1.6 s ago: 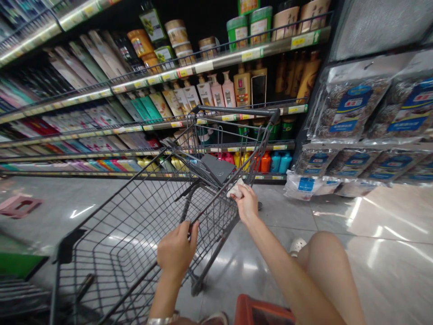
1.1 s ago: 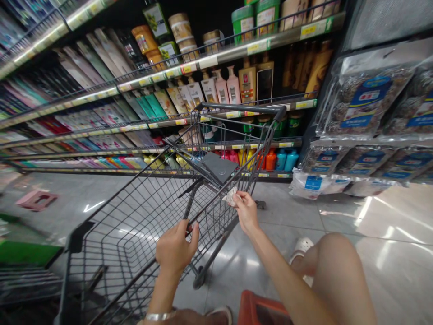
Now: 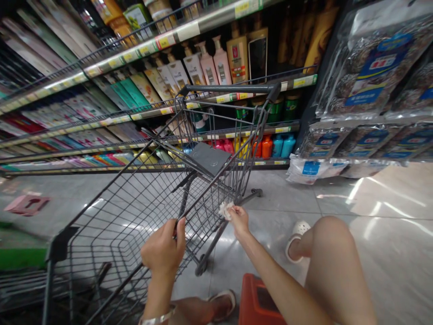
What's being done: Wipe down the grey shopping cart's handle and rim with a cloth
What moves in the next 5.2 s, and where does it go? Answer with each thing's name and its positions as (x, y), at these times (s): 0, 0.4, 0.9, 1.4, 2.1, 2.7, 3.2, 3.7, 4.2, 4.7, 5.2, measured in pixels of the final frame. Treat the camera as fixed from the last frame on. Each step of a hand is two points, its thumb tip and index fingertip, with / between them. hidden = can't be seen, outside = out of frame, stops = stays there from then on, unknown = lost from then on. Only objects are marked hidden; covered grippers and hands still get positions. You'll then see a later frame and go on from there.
grey wire shopping cart: (173, 195) (175, 196) (174, 195) (175, 194) (174, 191) (179, 186) (177, 188) (173, 195) (172, 197) (170, 194) (170, 193)
crumpled white cloth: (226, 210) (229, 199) (230, 192) (233, 179) (226, 202) (227, 210) (225, 207) (226, 209) (232, 187) (237, 193) (239, 207)
left hand: (182, 219)/(177, 228) (196, 205)/(193, 203) (212, 193)/(206, 184) (209, 203)/(203, 189) (204, 215)/(199, 199) (203, 214)/(199, 201) (203, 214)/(199, 202) (203, 215)/(199, 204) (199, 206)/(198, 204) stops
right hand: (228, 206)/(232, 208) (228, 195)/(232, 196) (230, 184)/(234, 187) (234, 171)/(235, 172) (227, 202)/(228, 202) (229, 208)/(229, 210) (229, 208)/(229, 205) (225, 207)/(226, 207) (233, 186)/(232, 184) (239, 194)/(237, 193) (239, 203)/(241, 203)

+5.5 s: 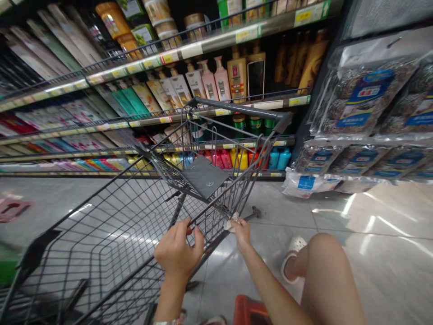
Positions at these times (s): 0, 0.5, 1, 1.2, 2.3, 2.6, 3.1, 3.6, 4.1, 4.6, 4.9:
grey wire shopping cart: (165, 208) (162, 211) (159, 215) (160, 216) (174, 208) (172, 210) (173, 209) (171, 212) (168, 215) stops
crumpled white cloth: (231, 223) (236, 210) (244, 192) (252, 183) (244, 204) (243, 205) (234, 221) (234, 225) (229, 230) (243, 199) (241, 206)
right hand: (231, 218)/(233, 219) (236, 203)/(238, 206) (247, 188)/(250, 191) (253, 179)/(255, 180) (245, 205)/(245, 205) (242, 207)/(243, 207) (233, 221)/(235, 219) (234, 226)/(237, 222) (228, 224)/(232, 226) (243, 197)/(246, 197) (242, 203)/(244, 202)

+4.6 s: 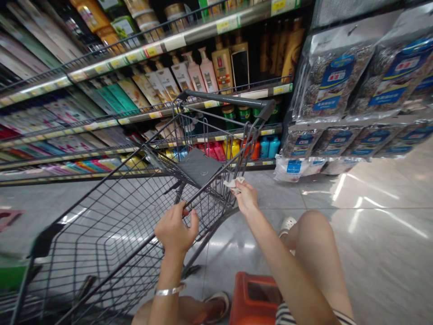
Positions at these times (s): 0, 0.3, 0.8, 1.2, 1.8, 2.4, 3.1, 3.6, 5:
grey wire shopping cart: (160, 199) (161, 197) (163, 195) (164, 193) (160, 196) (153, 205) (148, 210) (147, 211) (150, 214)
crumpled white cloth: (233, 183) (232, 190) (225, 211) (222, 222) (216, 227) (214, 213) (224, 187) (227, 161) (234, 194)
left hand: (192, 209)/(188, 204) (192, 209)/(188, 204) (192, 210)/(188, 204) (193, 211)/(188, 203) (194, 210)/(189, 203) (192, 208)/(189, 200) (191, 209)/(190, 202) (191, 212)/(189, 205) (190, 233)/(192, 229)
right hand: (234, 181)/(236, 181) (233, 187)/(235, 186) (224, 208)/(226, 209) (220, 217)/(223, 219) (217, 214)/(216, 216) (211, 207)/(214, 208) (223, 185)/(224, 181) (233, 166)/(220, 157) (239, 200)/(226, 195)

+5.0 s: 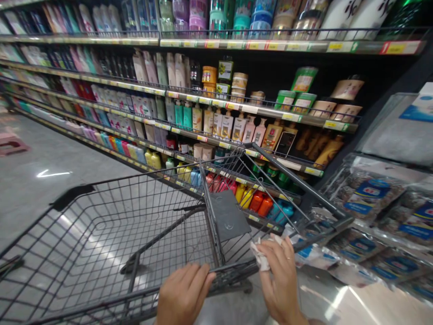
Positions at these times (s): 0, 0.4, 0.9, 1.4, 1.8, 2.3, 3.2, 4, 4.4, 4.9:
grey wire shopping cart: (181, 229) (184, 232) (184, 233) (186, 232) (187, 231) (188, 232) (192, 230) (191, 227) (191, 225) (187, 230)
crumpled white cloth: (264, 254) (283, 252) (225, 275) (272, 259) (274, 265) (234, 276) (263, 260) (265, 261) (254, 268) (218, 286)
left hand: (211, 274)/(210, 270) (214, 278)/(212, 275) (214, 276)/(212, 275) (214, 274)/(211, 272) (215, 271)/(212, 270) (215, 267)/(211, 265) (216, 264)/(212, 262) unknown
right hand: (266, 263)/(255, 249) (288, 263)/(279, 244) (240, 289)/(224, 271) (278, 273)/(273, 260) (267, 267)/(272, 259) (237, 280)/(236, 268) (268, 262)/(263, 256) (265, 264)/(266, 253) (256, 269)/(256, 260) (224, 288)/(219, 276)

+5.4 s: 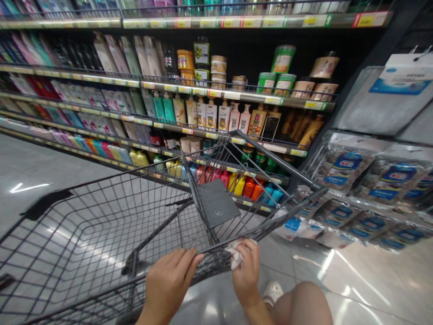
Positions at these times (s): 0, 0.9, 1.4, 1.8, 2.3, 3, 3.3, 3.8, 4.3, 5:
grey wire shopping cart: (169, 220) (159, 223) (162, 223) (165, 223) (166, 224) (173, 218) (176, 215) (178, 212) (174, 217) (158, 222)
crumpled white cloth: (235, 255) (273, 222) (239, 240) (223, 253) (278, 232) (252, 239) (269, 225) (274, 213) (249, 235) (259, 227)
left hand: (199, 256)/(195, 254) (145, 269)/(143, 263) (149, 268)/(145, 263) (153, 265)/(148, 259) (183, 258)/(184, 248) (190, 244)/(190, 239) (190, 244)/(191, 239) (190, 244)/(190, 240) (189, 244)/(189, 241) (163, 250)/(161, 262)
right hand: (239, 255)/(233, 248) (270, 225)/(274, 219) (240, 247)/(238, 239) (228, 260)/(222, 252) (271, 231)/(275, 225) (250, 240)/(252, 236) (266, 226)/(267, 222) (271, 215)/(270, 207) (253, 236)/(246, 231) (257, 242)/(244, 230)

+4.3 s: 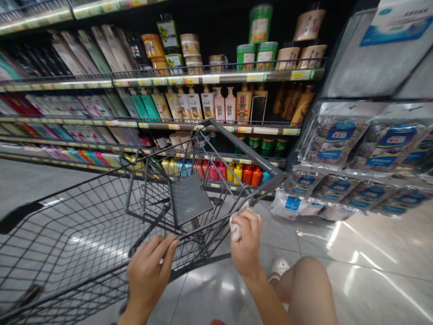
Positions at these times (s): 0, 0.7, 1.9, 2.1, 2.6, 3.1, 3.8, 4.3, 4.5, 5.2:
grey wire shopping cart: (150, 220) (133, 228) (135, 228) (135, 228) (143, 221) (144, 218) (132, 225) (115, 221) (109, 221) (103, 226)
crumpled white cloth: (236, 226) (239, 218) (284, 211) (282, 209) (252, 234) (267, 219) (264, 222) (234, 245) (215, 256) (241, 222)
left hand: (175, 243)/(177, 239) (148, 253)/(149, 264) (125, 259)/(127, 251) (155, 245)/(157, 229) (233, 222)/(239, 209) (234, 222)/(240, 210) (227, 228)/(234, 217) (205, 236)/(213, 225) (196, 238)/(204, 228) (186, 243)/(193, 233)
right hand: (241, 226)/(232, 222) (238, 234)/(222, 224) (288, 209)/(295, 194) (289, 213)/(283, 204) (256, 234)/(252, 223) (264, 224)/(270, 207) (265, 223)/(266, 208) (234, 241)/(232, 232) (217, 254)/(211, 245) (245, 228)/(240, 211)

